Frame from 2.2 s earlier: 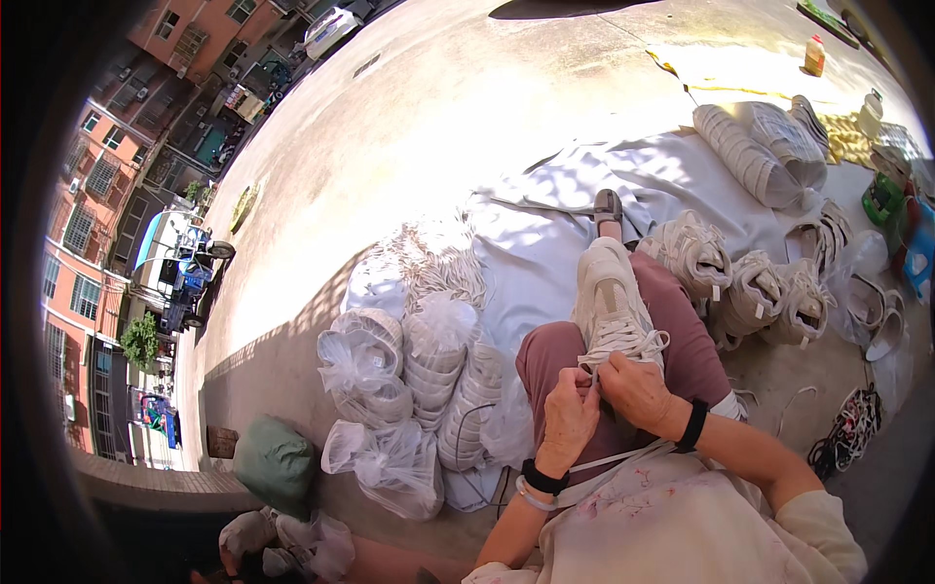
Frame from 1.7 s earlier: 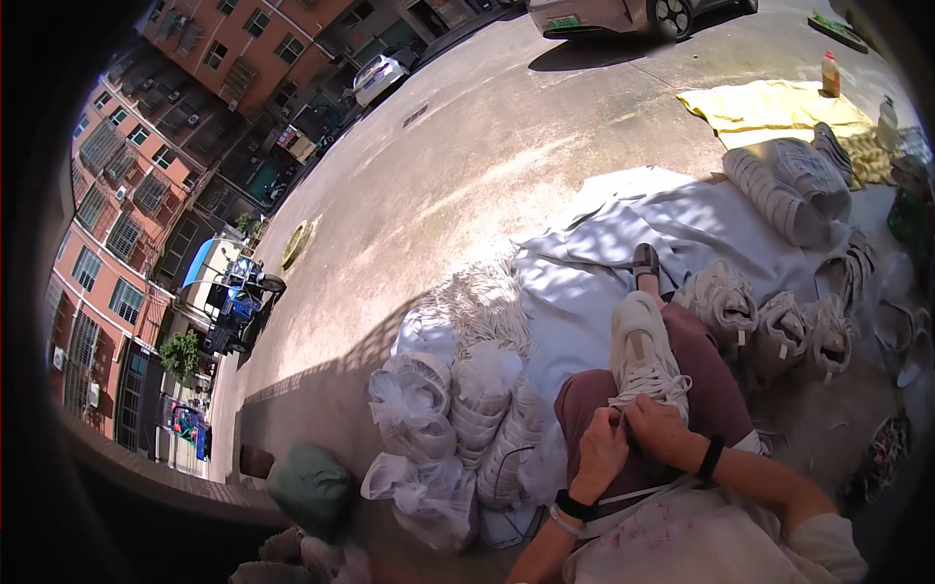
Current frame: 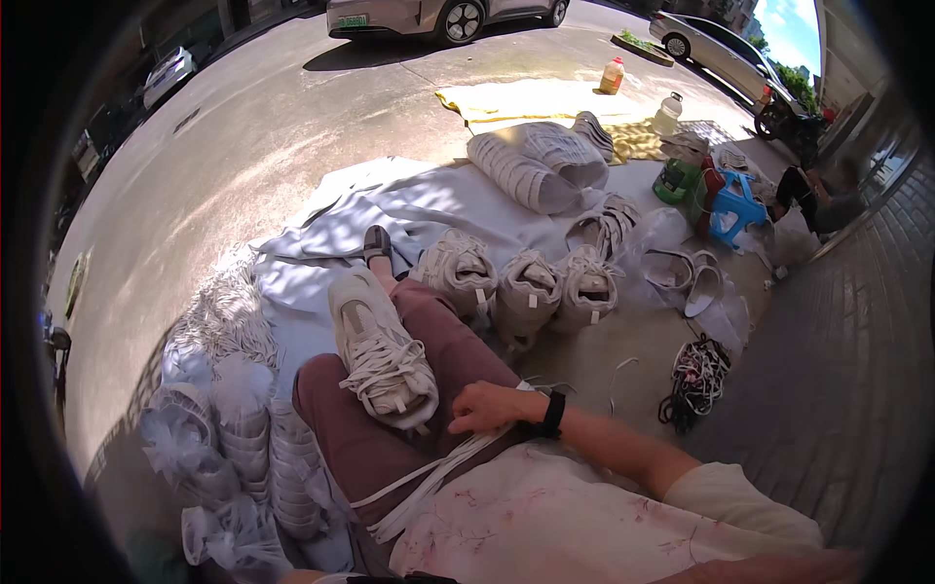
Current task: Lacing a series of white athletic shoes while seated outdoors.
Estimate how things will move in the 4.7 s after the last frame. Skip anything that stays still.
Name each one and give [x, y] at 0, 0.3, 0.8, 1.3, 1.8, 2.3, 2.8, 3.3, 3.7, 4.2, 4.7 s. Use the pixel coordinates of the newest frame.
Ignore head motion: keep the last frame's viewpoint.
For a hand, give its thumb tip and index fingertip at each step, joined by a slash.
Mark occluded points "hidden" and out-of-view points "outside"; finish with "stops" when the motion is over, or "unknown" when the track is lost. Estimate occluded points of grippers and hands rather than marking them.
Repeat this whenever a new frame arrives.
right hand: [452, 432]/[467, 430] [450, 428]/[468, 426] [454, 421]/[468, 425] [458, 419]/[467, 424] [463, 413]/[475, 420] [453, 418]/[465, 424] stops

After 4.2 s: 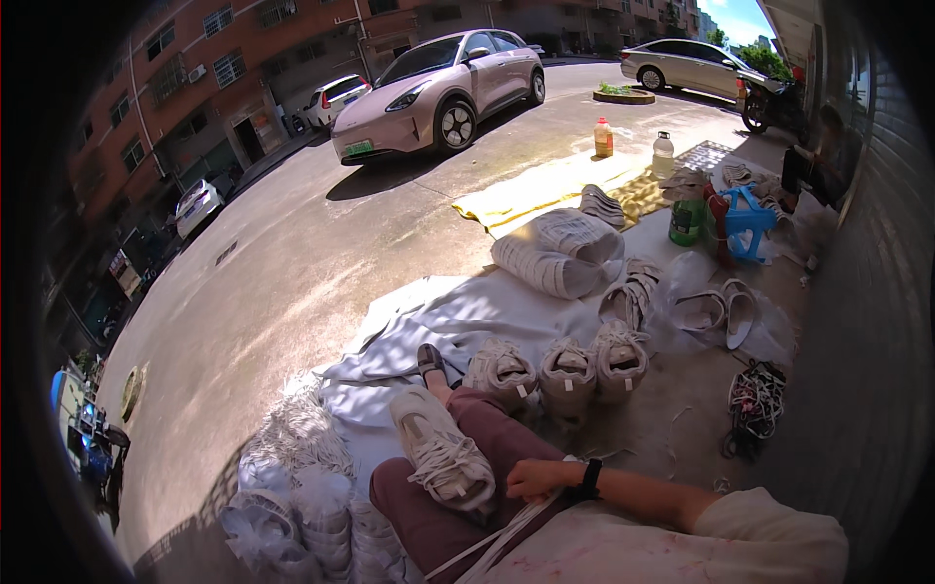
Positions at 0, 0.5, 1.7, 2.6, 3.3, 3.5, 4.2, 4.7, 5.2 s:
white sneaker upper with laces: [441, 451] [441, 451] [441, 451] [439, 456] [439, 460] [435, 463] [366, 486] [360, 484] [373, 484]
right hand: [509, 495]/[524, 499] [508, 493]/[518, 498] [517, 488]/[526, 493] [497, 494]/[505, 495] [473, 481]/[480, 455] [466, 476]/[475, 451] [472, 484]/[468, 450] [486, 448]/[475, 434] [477, 456]/[479, 442]

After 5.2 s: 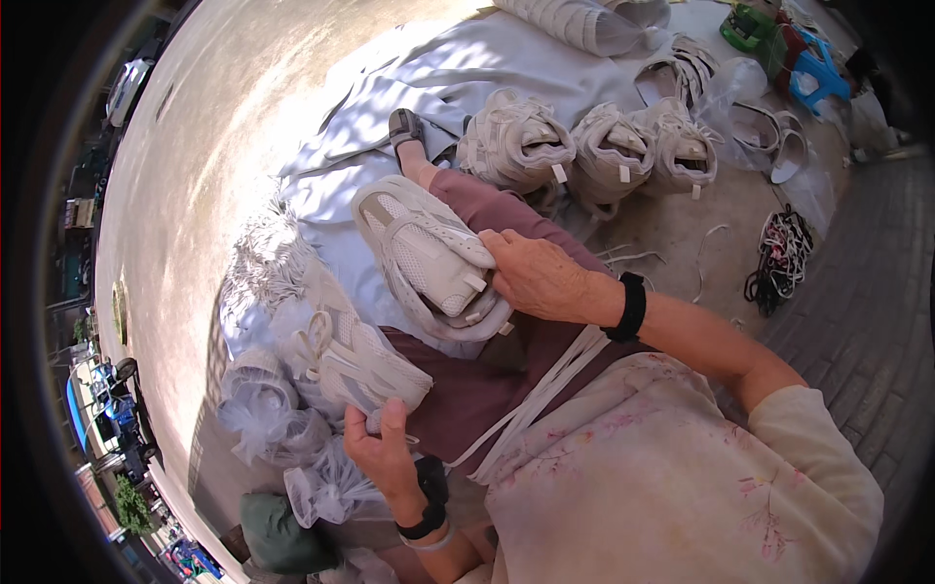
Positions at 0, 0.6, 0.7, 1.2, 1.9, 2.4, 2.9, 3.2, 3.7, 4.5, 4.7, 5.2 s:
white sneaker upper with laces: [358, 355] [371, 340] [374, 334] [414, 292] hidden hidden hidden hidden hidden hidden hidden hidden
white sneaker upper with grey stripes: [431, 260] [526, 287] [555, 301] [596, 235] [429, 294] [422, 286] [435, 289] stops
flat white shoelace: hidden hidden hidden hidden hidden hidden hidden hidden hidden [458, 367] [439, 352] [398, 414]
left hand: [393, 399]/[377, 386] [408, 400]/[390, 388] [413, 394]/[393, 384] [469, 372]/[442, 367] [393, 378]/[355, 348] [440, 362]/[395, 311] [448, 360]/[408, 318] [456, 358]/[419, 320] [459, 368]/[424, 324] [337, 457]/[358, 471] [275, 497]/[304, 511] [477, 468]/[465, 468]
right hand: [498, 284]/[500, 262] [600, 279]/[576, 275] [631, 290]/[606, 289] [634, 274]/[608, 273] [498, 333]/[473, 284] [485, 327]/[454, 279] [507, 326]/[483, 286] [551, 374]/[551, 366] [556, 387]/[559, 376] [550, 270]/[551, 261] [614, 107]/[610, 119] [492, 412]/[449, 400]

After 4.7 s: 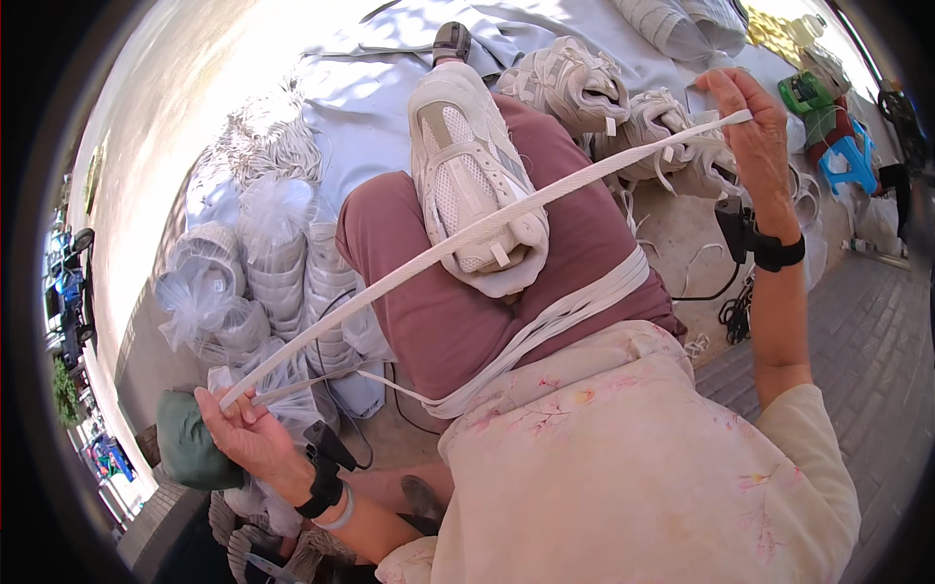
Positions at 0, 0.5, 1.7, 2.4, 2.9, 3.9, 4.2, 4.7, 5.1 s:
flat white shoelace: [482, 231] [412, 291] [513, 293] [508, 300] [505, 295] [512, 301] [512, 303] [526, 293] [513, 288]
left hand: [196, 391]/[227, 415] [547, 372]/[508, 376] [244, 365]/[254, 345] [382, 281]/[406, 263] [380, 243]/[352, 194] [457, 275]/[449, 202] [462, 274]/[449, 209] [465, 276]/[453, 208] [430, 265]/[407, 221]
right hand: [714, 84]/[703, 94] [512, 327]/[467, 298] [610, 267]/[589, 252] [566, 260]/[566, 252] [570, 269]/[571, 261] [578, 279]/[580, 274] [565, 268]/[563, 262] [532, 224]/[532, 216] [521, 200]/[518, 191]

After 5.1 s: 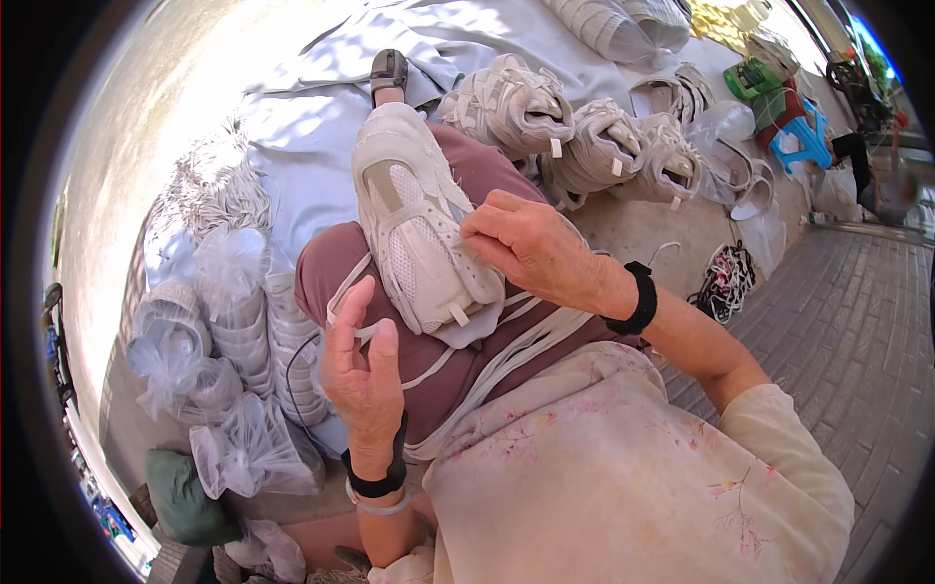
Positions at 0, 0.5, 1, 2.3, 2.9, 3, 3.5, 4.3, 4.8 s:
flat white shoelace: [475, 336] [468, 337] [463, 339] [455, 347] [455, 349] [458, 347] [448, 357] [447, 358] [500, 237]
left hand: [391, 322]/[362, 279] [386, 235]/[387, 252] [398, 233]/[390, 251] [397, 246]/[388, 253] [400, 244]/[392, 240] [393, 253]/[386, 250] [337, 289]/[345, 296] [323, 358]/[329, 357] [421, 311]/[373, 256]
right hand: [473, 244]/[469, 236] [437, 216]/[445, 214] [439, 214]/[446, 216] [421, 229]/[417, 223] [446, 219]/[446, 205] [448, 216]/[448, 202] [404, 270]/[407, 259] [428, 322]/[423, 308] [389, 289]/[388, 278]

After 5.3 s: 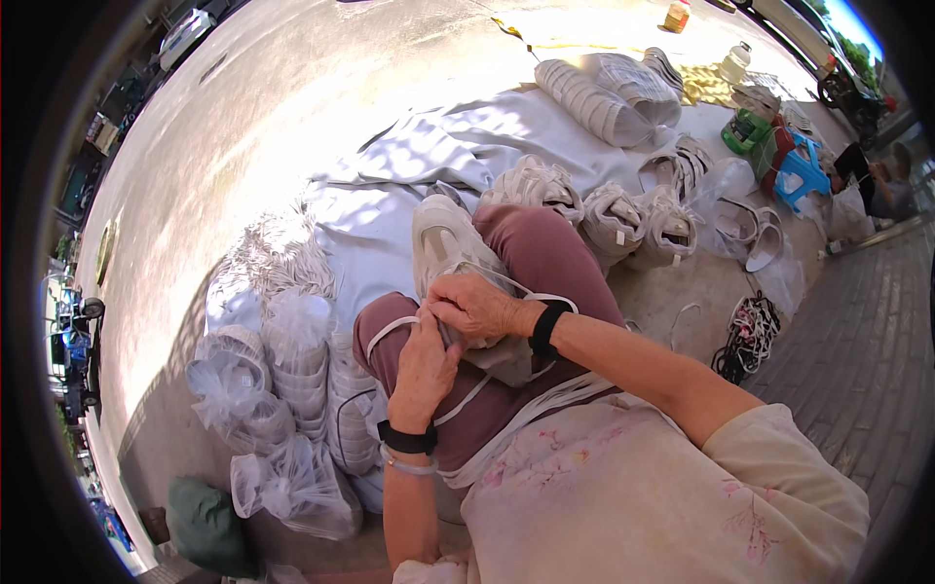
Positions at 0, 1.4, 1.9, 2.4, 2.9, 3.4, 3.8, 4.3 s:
white sneaker upper with grey stripes: [467, 282] [453, 280] [456, 285] [448, 279] stops
flat white shoelace: [519, 289] [484, 332] [557, 230] [530, 257] [500, 286] [489, 289] [493, 288] [480, 331]
left hand: [460, 340]/[434, 295] [462, 354]/[433, 308] [467, 355]/[432, 311] [478, 442]/[483, 428] [436, 394]/[415, 388] [429, 383]/[443, 385] [450, 378]/[463, 374] [442, 379]/[463, 375]
right hand: [434, 307]/[434, 305] [457, 288]/[461, 301] unknown

